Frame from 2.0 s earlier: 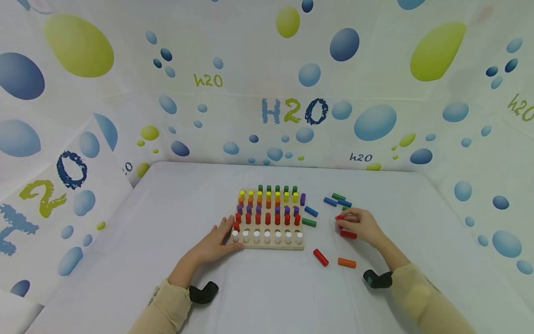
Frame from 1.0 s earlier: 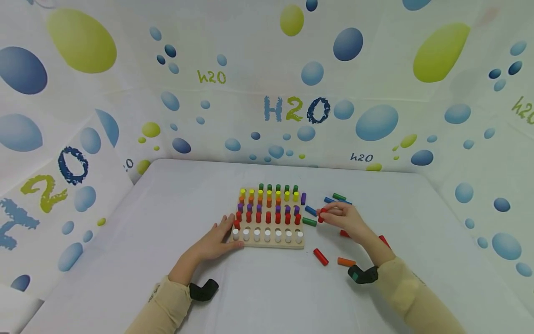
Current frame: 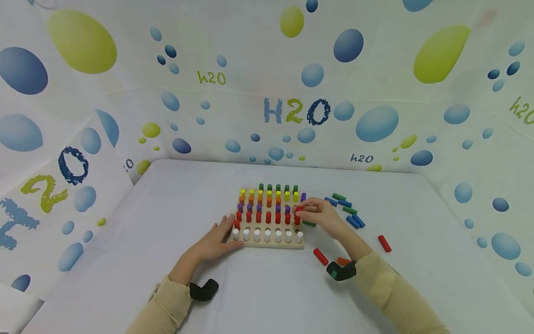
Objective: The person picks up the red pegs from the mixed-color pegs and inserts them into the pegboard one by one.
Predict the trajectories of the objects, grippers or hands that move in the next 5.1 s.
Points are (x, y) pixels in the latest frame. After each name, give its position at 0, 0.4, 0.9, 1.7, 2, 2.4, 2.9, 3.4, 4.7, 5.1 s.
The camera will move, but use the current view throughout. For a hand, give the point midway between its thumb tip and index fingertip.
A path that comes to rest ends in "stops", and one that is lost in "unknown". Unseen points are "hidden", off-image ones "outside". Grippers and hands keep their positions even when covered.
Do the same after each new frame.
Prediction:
red wooden peg: (299, 212) (288, 213) (274, 214) (255, 218) (249, 220) stops
right hand: (291, 210) (281, 210) (266, 210) (248, 214) (242, 219) (242, 221) stops

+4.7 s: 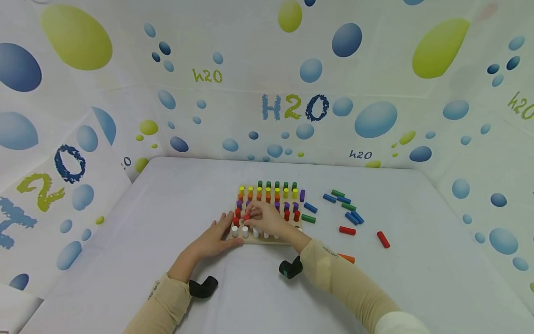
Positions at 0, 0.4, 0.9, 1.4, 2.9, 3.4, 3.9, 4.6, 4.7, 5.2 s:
right hand: (239, 219) (239, 221) (240, 220) (252, 217) (301, 232) (306, 239) (305, 250) (307, 253) (306, 253) (305, 247)

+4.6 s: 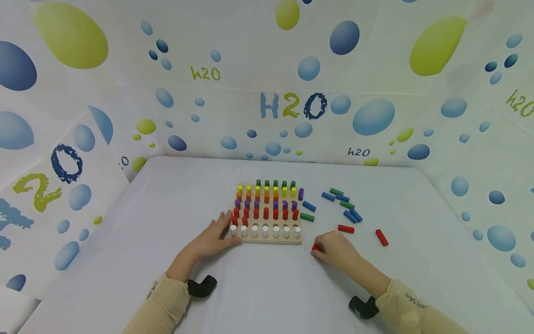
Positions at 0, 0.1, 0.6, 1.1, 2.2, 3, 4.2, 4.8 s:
red wooden peg: (317, 250) (317, 249) (315, 244) (316, 240) (298, 225) (267, 215) (255, 215) (255, 216)
right hand: (305, 252) (305, 252) (304, 246) (310, 237) (292, 222) (262, 212) (248, 213) (247, 216)

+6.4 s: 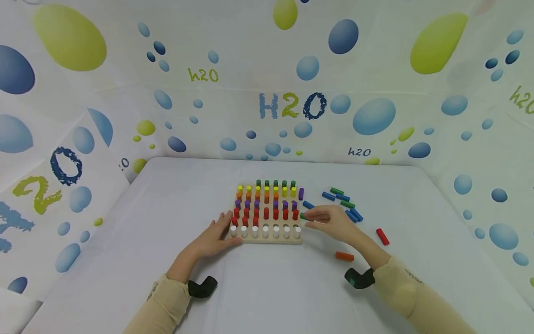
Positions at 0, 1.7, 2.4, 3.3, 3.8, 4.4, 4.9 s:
orange wooden peg: (345, 256) (345, 256) (345, 256) (341, 254) (347, 249) (349, 237) (341, 231)
right hand: (298, 220) (329, 250) (328, 257) (329, 256) (338, 247) (343, 234) (335, 228)

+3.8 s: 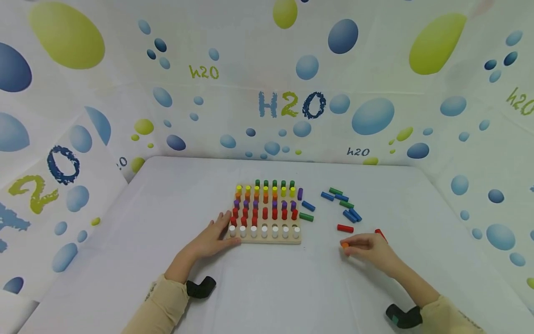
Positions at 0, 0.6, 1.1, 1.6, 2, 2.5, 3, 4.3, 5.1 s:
orange wooden peg: (345, 249) (348, 237) (340, 231) (333, 225) (325, 222) (313, 216) (296, 212) (313, 225) (315, 240)
right hand: (337, 247) (342, 234) (334, 228) (326, 222) (319, 219) (307, 212) (290, 208) (304, 222) (304, 242)

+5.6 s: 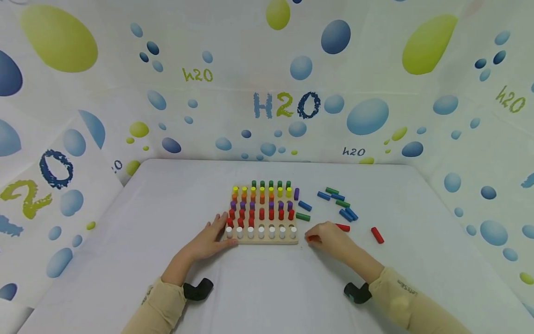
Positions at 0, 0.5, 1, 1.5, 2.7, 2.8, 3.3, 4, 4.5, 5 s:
red wooden peg: (343, 227) (343, 227) (342, 227) (341, 227) (347, 224) (347, 223) (338, 216) (313, 209) (292, 207) (274, 217)
right hand: (301, 241) (312, 229) (328, 227) (329, 229) (338, 223) (339, 222) (333, 213) (308, 206) (287, 205) (268, 212)

